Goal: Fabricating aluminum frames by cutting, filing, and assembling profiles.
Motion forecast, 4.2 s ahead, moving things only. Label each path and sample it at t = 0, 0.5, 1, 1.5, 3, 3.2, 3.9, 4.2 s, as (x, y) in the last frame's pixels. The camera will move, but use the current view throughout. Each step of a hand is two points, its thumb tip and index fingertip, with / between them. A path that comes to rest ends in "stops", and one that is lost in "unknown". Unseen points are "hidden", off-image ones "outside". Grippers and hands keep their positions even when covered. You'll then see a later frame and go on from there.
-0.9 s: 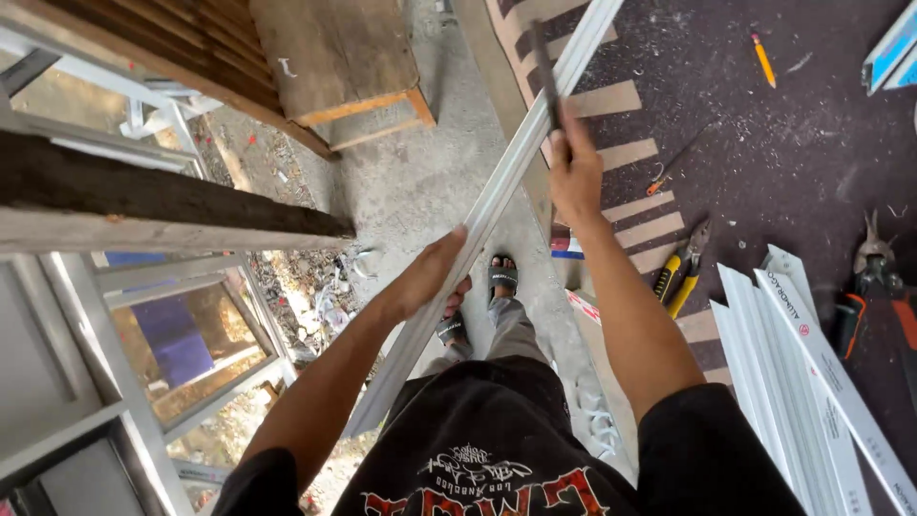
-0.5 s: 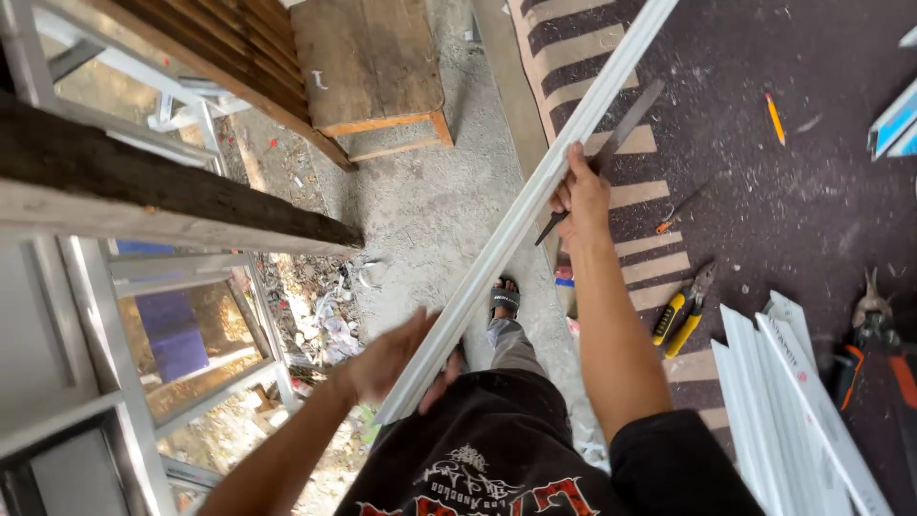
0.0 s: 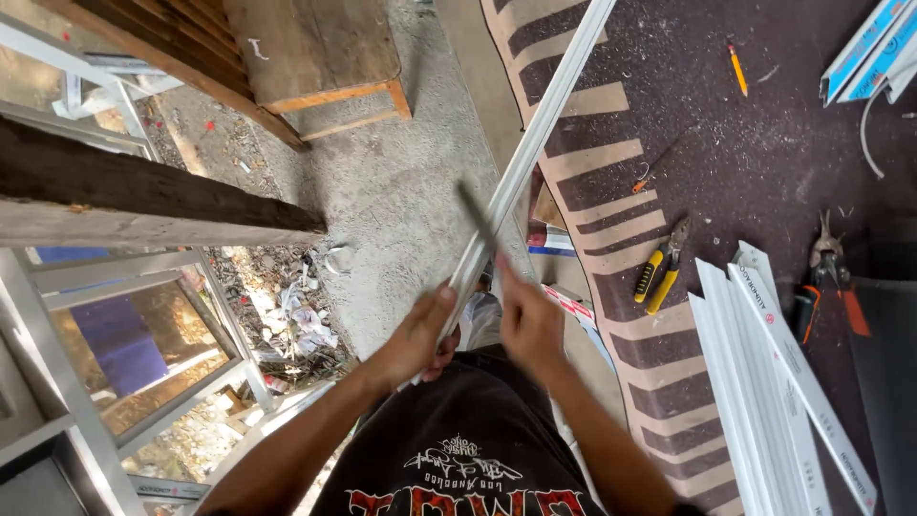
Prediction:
long white aluminum profile: (527, 151) (530, 132) (534, 55) outside outside outside outside outside
flat metal hand file: (487, 236) (544, 98) (666, 62) (637, 55) (574, 42) (608, 61) (605, 105) (603, 112)
left hand: (450, 282)/(479, 288) (431, 298)/(448, 324) (455, 298)/(452, 255) outside outside outside outside outside
right hand: (512, 271)/(508, 251) (528, 192)/(525, 192) (608, 110)/(598, 129) (542, 157)/(595, 114) (569, 82)/(601, 53) (590, 83)/(614, 65) (607, 118)/(610, 103) (603, 119)/(615, 107)

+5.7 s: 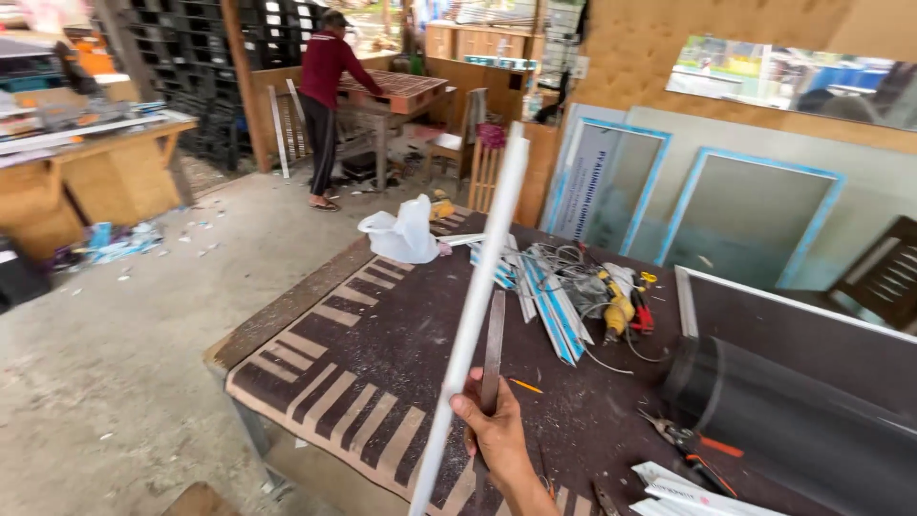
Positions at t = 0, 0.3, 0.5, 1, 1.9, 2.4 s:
long white aluminum profile: (461, 358) (462, 364) (427, 412) (400, 491) (412, 507) (411, 497)
flat metal hand file: (491, 370) (488, 387) (457, 428) (472, 420) (472, 492) (456, 506)
right hand: (458, 397)/(472, 376) (453, 420)/(466, 397) (428, 473)/(438, 448) (498, 490)/(496, 431) outside/(463, 515) outside

